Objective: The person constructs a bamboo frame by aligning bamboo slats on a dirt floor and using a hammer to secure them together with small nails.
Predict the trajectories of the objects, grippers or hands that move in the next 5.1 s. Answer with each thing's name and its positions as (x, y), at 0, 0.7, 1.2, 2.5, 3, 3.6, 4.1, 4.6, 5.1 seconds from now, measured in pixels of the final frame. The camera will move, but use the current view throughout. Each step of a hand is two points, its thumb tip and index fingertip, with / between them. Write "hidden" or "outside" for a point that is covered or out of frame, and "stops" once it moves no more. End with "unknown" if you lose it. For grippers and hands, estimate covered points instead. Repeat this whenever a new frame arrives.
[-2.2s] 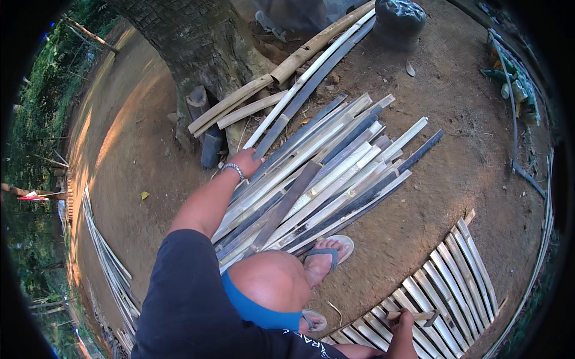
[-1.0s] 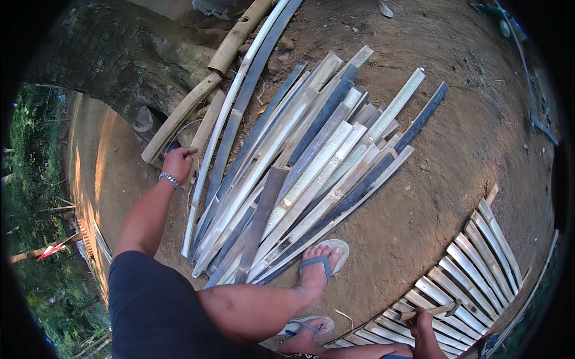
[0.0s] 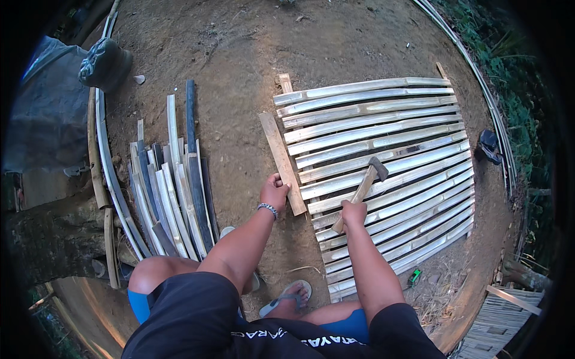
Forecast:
hatchet-style hammer with wooden handle: (363, 188) (354, 173) (358, 174) (361, 176) (362, 177) (364, 180) (364, 183) (342, 149) (340, 121)
left hand: (290, 184)/(285, 174) (292, 180)/(283, 168) (291, 179)/(285, 167) (302, 169)/(302, 162) (301, 172)/(301, 166) (299, 169)/(293, 157) (289, 125)/(285, 105) (284, 89)/(271, 80) (279, 93)/(267, 83)
right hand: (343, 202)/(352, 206) (333, 185)/(344, 183) (336, 180)/(346, 180) (338, 183)/(349, 179) (341, 184)/(351, 180) (343, 185)/(353, 182) (341, 195)/(352, 194) (338, 173)/(348, 163) (335, 153)/(345, 139)

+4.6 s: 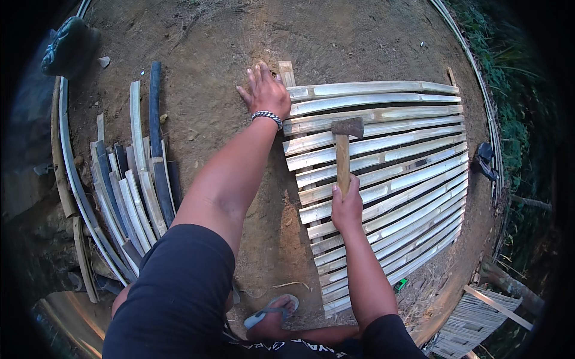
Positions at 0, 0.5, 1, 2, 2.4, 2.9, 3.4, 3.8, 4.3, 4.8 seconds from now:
hatchet-style hammer with wooden handle: (343, 157) (350, 128) (331, 119) (322, 107) (326, 84) (322, 85) (325, 100) (337, 109) (359, 123) (320, 146)
right hand: (337, 185)/(349, 174) (342, 169)/(353, 151) (331, 156)/(342, 141) (345, 132)/(342, 105) (352, 110)/(344, 82) (345, 110)/(339, 81) (341, 139)/(341, 102) (338, 148)/(347, 116) (355, 163)/(372, 136) (326, 181)/(332, 148)

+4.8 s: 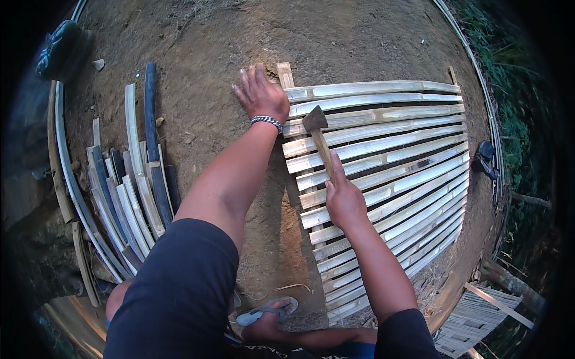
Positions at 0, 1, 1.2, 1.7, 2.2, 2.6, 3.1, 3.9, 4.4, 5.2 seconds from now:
hatchet-style hammer with wooden handle: (323, 149) (326, 148) (333, 147) (326, 149) (335, 131) (353, 142) (324, 162) (328, 166) (338, 153) (331, 181)
left hand: (273, 82)/(257, 65) (278, 92)/(263, 77) unknown
right hand: (329, 185)/(336, 151) (335, 187)/(336, 154) (334, 187)/(342, 154) (348, 192)/(339, 153) (338, 178)/(344, 139) (348, 189)/(366, 155) (332, 205)/(333, 168) (347, 208)/(338, 169) (341, 203)/(349, 164) (333, 220)/(339, 190)

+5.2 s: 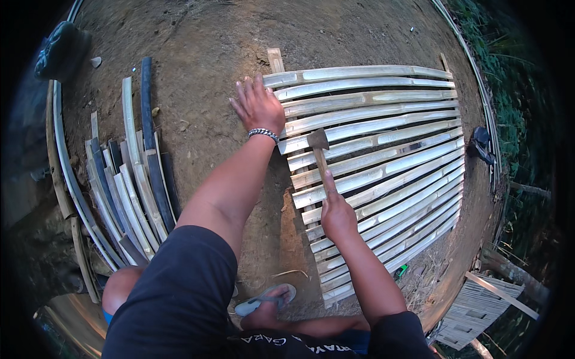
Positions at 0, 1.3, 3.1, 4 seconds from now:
left hand: (270, 92)/(257, 75) (276, 109)/(262, 91) (282, 122)/(264, 103) (278, 125)/(259, 108)
right hand: (326, 203)/(330, 172) (334, 206)/(329, 172) (331, 213)/(342, 176) (351, 209)/(340, 169)

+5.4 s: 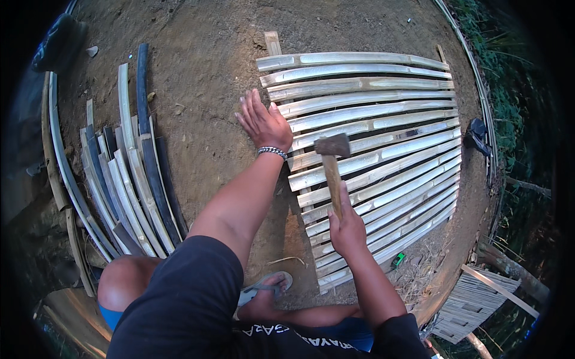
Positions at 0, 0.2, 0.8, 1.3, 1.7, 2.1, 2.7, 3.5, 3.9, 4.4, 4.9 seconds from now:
hatchet-style hammer with wooden handle: (332, 175) (373, 198) (319, 180) (321, 166) (324, 182) (321, 186) (318, 186) (324, 200) (327, 203) (334, 211) (322, 205)
left hand: (273, 106)/(254, 91) (276, 107)/(257, 90) (289, 156)/(267, 126) (291, 158)/(272, 127) unknown
right hand: (332, 213)/(346, 182) (334, 220)/(366, 202) (319, 217)/(327, 187) (341, 210)/(336, 173) (341, 218)/(338, 183) (331, 224)/(334, 191) (326, 224)/(331, 191) (325, 232)/(335, 206) (333, 241)/(339, 211) (331, 238)/(338, 218) (328, 235)/(333, 208)

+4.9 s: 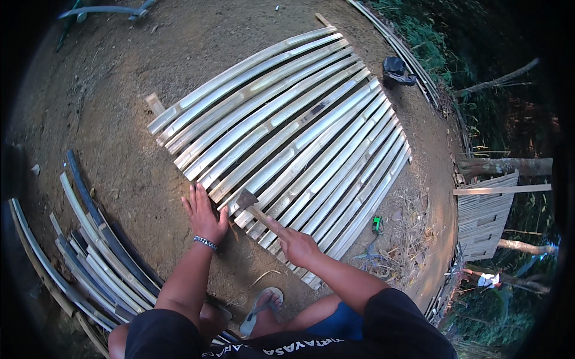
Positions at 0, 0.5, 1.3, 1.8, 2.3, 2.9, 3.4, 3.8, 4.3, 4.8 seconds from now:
hatchet-style hammer with wooden handle: (262, 217) (290, 193) (291, 190) (281, 184) (280, 183) (316, 159) (348, 137) (374, 126) (387, 93) (382, 89)
left hand: (225, 208)/(197, 184) (220, 208)/(196, 185) (218, 206)/(212, 207) (214, 203)/(211, 208) (213, 201)/(211, 209) (206, 199)/(201, 199) (282, 166)/(292, 144) (286, 162)/(294, 145) (280, 165)/(289, 148) (281, 165)/(291, 148)
right hand: (282, 240)/(272, 215) (279, 212)/(299, 190) (275, 201)/(295, 186) (265, 190)/(286, 180) (264, 190)/(285, 180) (313, 186)/(327, 160) (340, 163)/(353, 148) (363, 136)/(374, 131) (376, 102)/(388, 98) (370, 100)/(379, 95)

